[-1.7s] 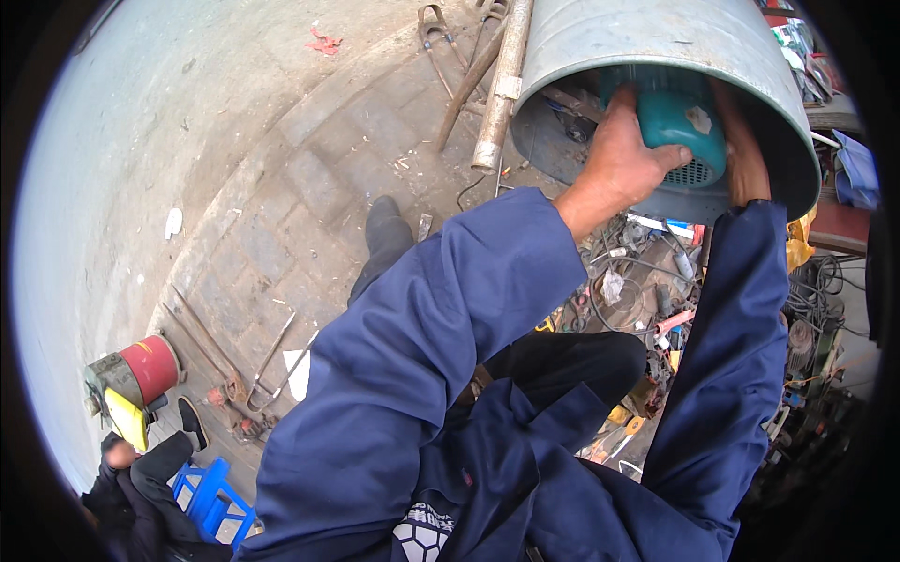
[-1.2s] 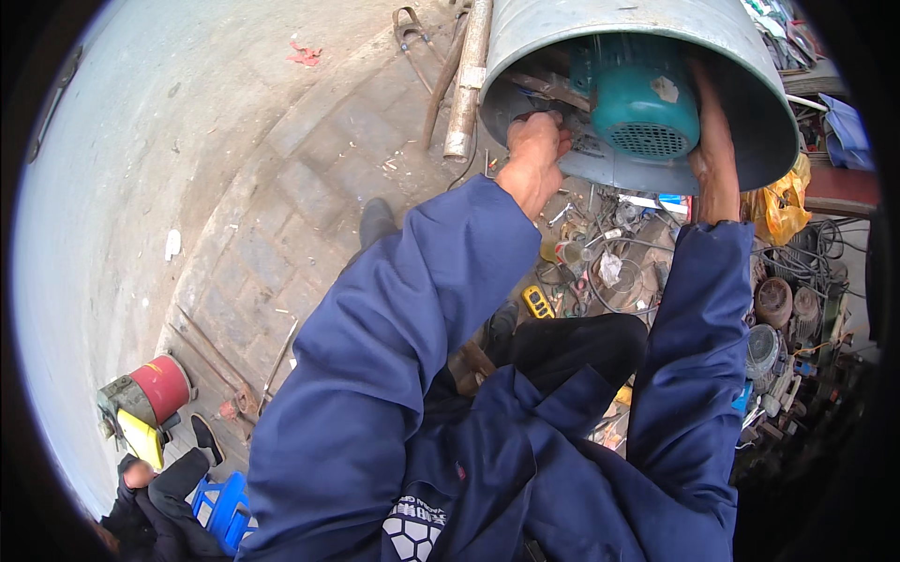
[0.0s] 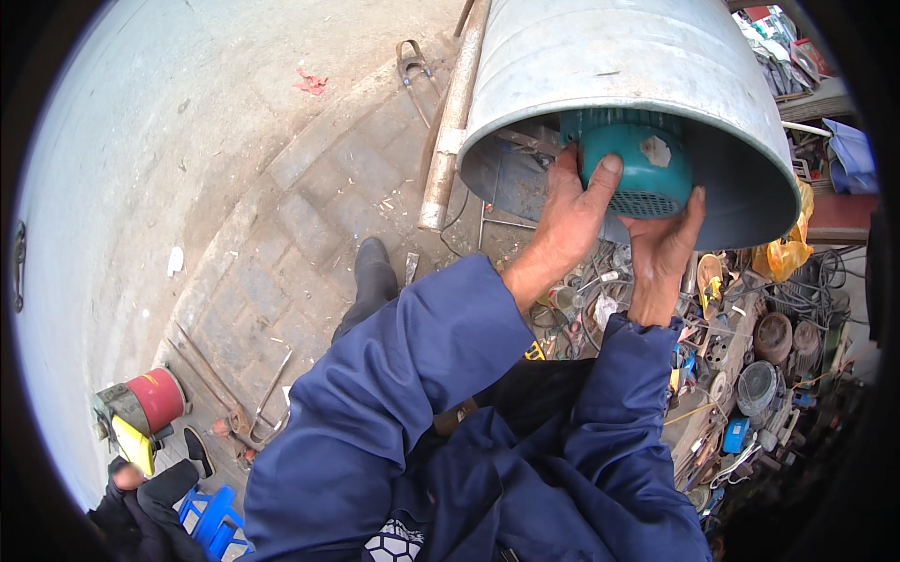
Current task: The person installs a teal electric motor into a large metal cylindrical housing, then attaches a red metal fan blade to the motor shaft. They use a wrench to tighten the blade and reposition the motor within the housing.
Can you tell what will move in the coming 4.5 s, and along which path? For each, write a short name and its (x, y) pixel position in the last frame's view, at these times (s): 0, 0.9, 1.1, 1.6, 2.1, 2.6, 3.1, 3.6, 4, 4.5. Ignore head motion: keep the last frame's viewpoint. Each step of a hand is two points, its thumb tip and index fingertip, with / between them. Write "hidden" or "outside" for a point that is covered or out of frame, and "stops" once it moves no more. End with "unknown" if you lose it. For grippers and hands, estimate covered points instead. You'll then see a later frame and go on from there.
left hand: (610, 156)/(584, 144) (602, 160)/(579, 148) (601, 161)/(576, 143) (580, 149)/(579, 149) (544, 217)/(532, 214) (491, 301)/(494, 261) (509, 309)/(518, 272) (527, 199)/(533, 159) (529, 167)/(537, 130) (500, 175)/(508, 150)
right hand: (702, 187)/(664, 158) (697, 191)/(659, 159) (696, 190)/(660, 158) (697, 195)/(650, 165) (579, 264)/(578, 265) (509, 314)/(511, 312) (484, 306)/(492, 310) (481, 308)/(483, 313) (469, 304)/(468, 309) (470, 300)/(468, 304)

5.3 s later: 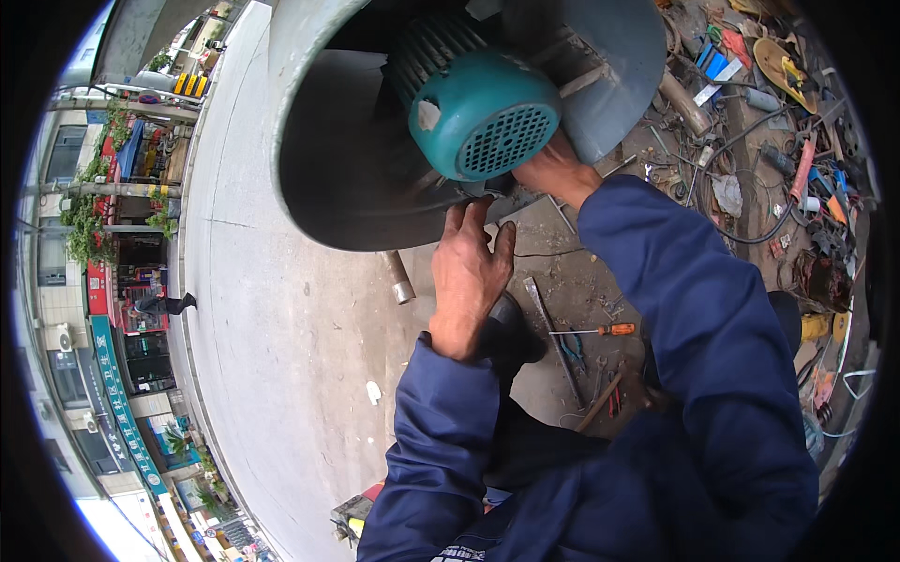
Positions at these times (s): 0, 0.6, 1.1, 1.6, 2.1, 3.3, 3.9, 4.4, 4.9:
left hand: (507, 228)/(487, 199) (507, 221)/(486, 197) (531, 196)/(508, 168) (514, 219)/(492, 196) (504, 180)/(491, 169) (512, 119)/(507, 104) (514, 134)/(509, 121) (513, 95)/(506, 81) (473, 98)/(469, 83)
right hand: (504, 150)/(498, 134) (533, 112)/(527, 97) (559, 119)/(552, 106) (530, 136)/(531, 129) (523, 146)/(525, 139) (551, 139)/(550, 121) (555, 122)/(550, 111) (546, 132)/(541, 125) (568, 141)/(565, 129)

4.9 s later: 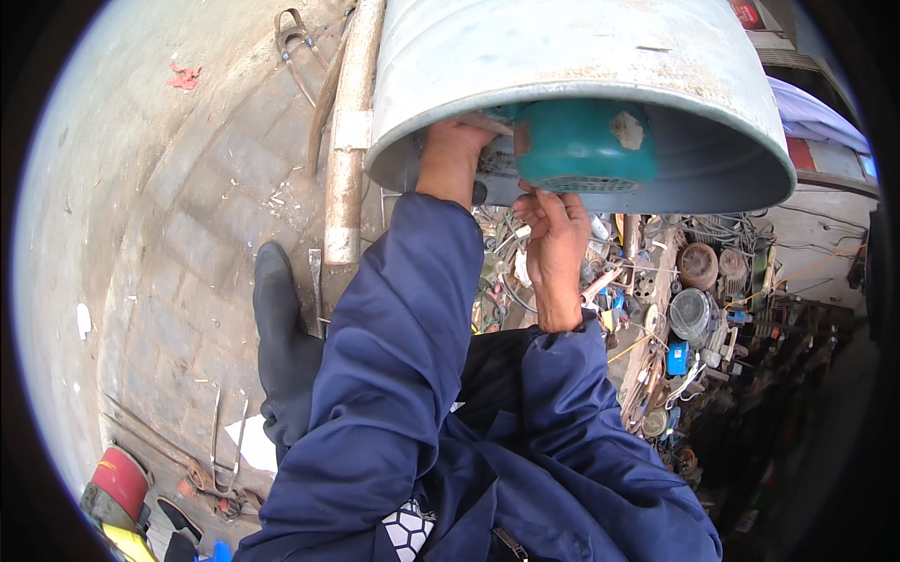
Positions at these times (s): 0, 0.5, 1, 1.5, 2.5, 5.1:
teal electric motor: (584, 143) (584, 143) (584, 143) (579, 140) (578, 137) (475, 88)
left hand: (477, 70)/(483, 56) (467, 65)/(477, 53) (462, 62)/(475, 52) (456, 61)/(472, 52) (449, 59)/(472, 52) (408, 67)/(460, 52)
right hand: (542, 187)/(537, 172) (558, 215)/(576, 194) (585, 208)/(635, 189) (545, 179)/(641, 159) (584, 174)/(612, 144) (437, 291)/(438, 287)

